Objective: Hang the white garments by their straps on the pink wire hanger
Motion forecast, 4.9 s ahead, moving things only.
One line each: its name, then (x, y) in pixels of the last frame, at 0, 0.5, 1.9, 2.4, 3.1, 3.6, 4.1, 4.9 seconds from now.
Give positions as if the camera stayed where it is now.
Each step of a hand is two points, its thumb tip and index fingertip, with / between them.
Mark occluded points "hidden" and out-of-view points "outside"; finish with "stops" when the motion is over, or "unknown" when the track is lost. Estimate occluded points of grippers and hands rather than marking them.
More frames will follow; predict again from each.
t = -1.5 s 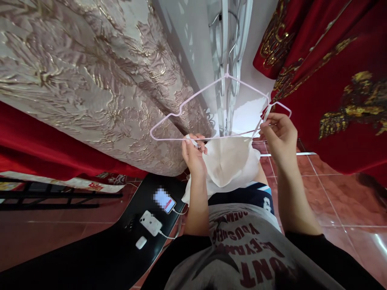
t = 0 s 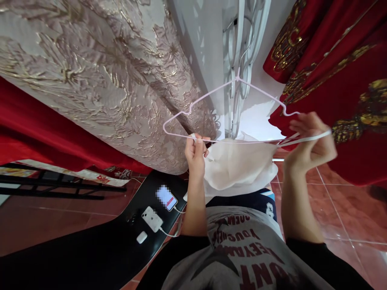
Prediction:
pink wire hanger: (237, 112) (240, 110) (240, 111) (246, 111) (242, 110) (240, 110) (235, 110) (235, 110)
white camisole with thin straps: (239, 166) (232, 170) (232, 172) (239, 170) (232, 168) (223, 165) (223, 165) (233, 166)
left hand: (202, 137)/(201, 140) (210, 138)/(208, 140) (181, 141)/(189, 143) (185, 138)/(193, 144) (198, 144)/(206, 147) (161, 136)/(159, 124) (180, 143)/(183, 134) (196, 140)/(194, 142)
right hand: (311, 132)/(310, 116) (242, 147)/(234, 140) (282, 139)/(281, 136) (295, 111)/(301, 108) (241, 142)/(236, 140) (239, 143)/(233, 141) (234, 147)/(227, 140) (269, 122)/(269, 117)

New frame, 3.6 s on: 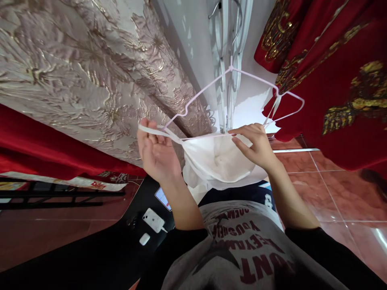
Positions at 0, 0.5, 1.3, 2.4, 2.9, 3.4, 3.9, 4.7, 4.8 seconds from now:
white camisole with thin straps: (219, 161) (219, 161) (229, 161) (241, 163) (243, 167) (227, 168) (216, 166) (225, 164) (225, 164)
left hand: (150, 137)/(148, 124) (172, 142)/(175, 133) (189, 138)/(188, 141) (189, 138)/(188, 140) (191, 138)/(190, 141) (195, 138)/(194, 141) (161, 149)/(157, 141) (178, 124)/(181, 131) (178, 132)/(183, 137)
right hand: (234, 138)/(228, 136) (228, 142)/(221, 135) (262, 114)/(262, 109) (349, 116)/(332, 112) (385, 138)/(346, 122) (244, 138)/(239, 132) (246, 136)/(240, 128) stops

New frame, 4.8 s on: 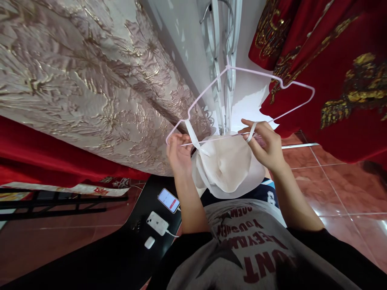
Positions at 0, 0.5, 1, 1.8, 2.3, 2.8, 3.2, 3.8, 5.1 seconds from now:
pink wire hanger: (236, 103) (233, 104) (229, 105) (233, 104) (233, 104) (228, 103) (223, 104) (224, 105) (231, 104)
white camisole with thin straps: (225, 164) (240, 163) (233, 163) (226, 164) (217, 160) (227, 162) (228, 159) (231, 161) (231, 166)
left hand: (177, 134)/(182, 139) (181, 141)/(187, 145) (177, 138)/(182, 143) (194, 150)/(198, 151) (143, 146)/(136, 131) (184, 138)/(188, 143) (184, 137)/(186, 142) (175, 141)/(183, 145) (185, 138)/(191, 143)
right hand: (243, 136)/(238, 127) (309, 117)/(324, 101) (268, 100)/(280, 101) (231, 138)/(228, 138) (231, 140)/(226, 137) (232, 140)/(224, 131) (266, 115)/(265, 104) (261, 112)/(262, 105) (248, 133)/(239, 124)

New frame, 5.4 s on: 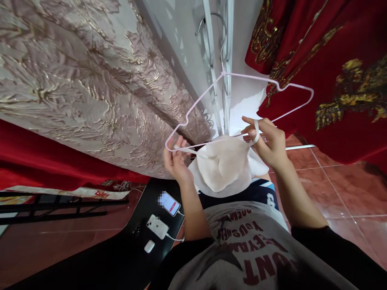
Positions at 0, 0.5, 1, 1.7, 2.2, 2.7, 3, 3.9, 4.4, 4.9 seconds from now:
white camisole with thin straps: (223, 165) (216, 167) (223, 167) (225, 164) (230, 164) (229, 165) (228, 165) (236, 157) (232, 162) (225, 164)
left hand: (179, 148)/(174, 140) (171, 154)/(168, 149) (191, 133)/(181, 123) (190, 139)/(176, 138) (191, 138)/(190, 138) (193, 138)/(190, 139) (193, 138)/(190, 140) (188, 138)/(184, 140) (193, 138)/(188, 140) (203, 152)/(205, 150)
right hand: (248, 132)/(239, 123) (251, 130)/(241, 123) (250, 131)/(241, 123) (243, 134)/(237, 128) (241, 136)/(235, 129) (239, 136)/(234, 132) (238, 136)/(234, 130) (305, 86)/(297, 91) (243, 129)/(235, 118) (227, 140)/(221, 137)

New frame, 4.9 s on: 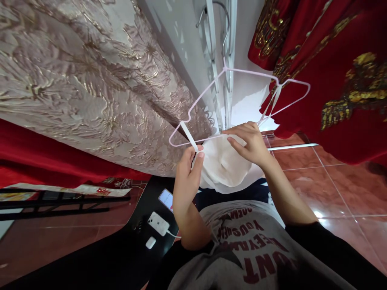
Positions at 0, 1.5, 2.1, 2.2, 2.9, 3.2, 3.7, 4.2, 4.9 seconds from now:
white camisole with thin straps: (226, 164) (224, 162) (226, 161) (225, 161) (223, 165) (220, 161) (215, 163) (216, 159) (220, 161)
left hand: (203, 152)/(205, 149) (171, 135)/(170, 143) (175, 135)/(175, 141) (172, 134)/(172, 140) (174, 133)/(171, 138) (159, 148)/(164, 146) (178, 131)/(183, 123) (183, 126)/(180, 127) (187, 123)/(169, 113)
right hand: (228, 139)/(222, 136) (268, 112)/(269, 112) (294, 76)/(298, 58) (286, 73)/(285, 65) (245, 125)/(237, 124) (237, 133)/(230, 135) (238, 137)/(228, 135) (237, 140)/(229, 136) (233, 142)/(227, 136)

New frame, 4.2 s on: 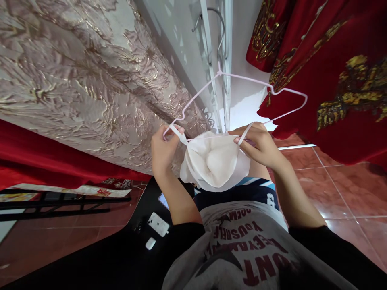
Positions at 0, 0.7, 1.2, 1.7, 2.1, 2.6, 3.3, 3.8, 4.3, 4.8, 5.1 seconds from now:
pink wire hanger: (229, 106) (228, 104) (222, 105) (228, 104) (225, 102) (223, 105) (223, 105) (213, 106) (211, 107) (214, 109) (213, 110)
white camisole with thin straps: (214, 160) (218, 161) (221, 163) (227, 161) (222, 159) (219, 161) (213, 163) (209, 162) (215, 161) (214, 165) (219, 162)
left hand: (182, 127)/(179, 128) (186, 124)/(168, 115) (179, 138)/(185, 139) (176, 134)/(184, 139) (185, 137)/(191, 139) (193, 145)/(192, 141) (160, 136)/(174, 126) (169, 136)/(177, 131) (181, 132)/(187, 135) (175, 132)/(184, 136) (177, 133)/(185, 138)
right hand: (234, 140)/(226, 137) (231, 143)/(224, 137) (269, 124)/(269, 118) unknown

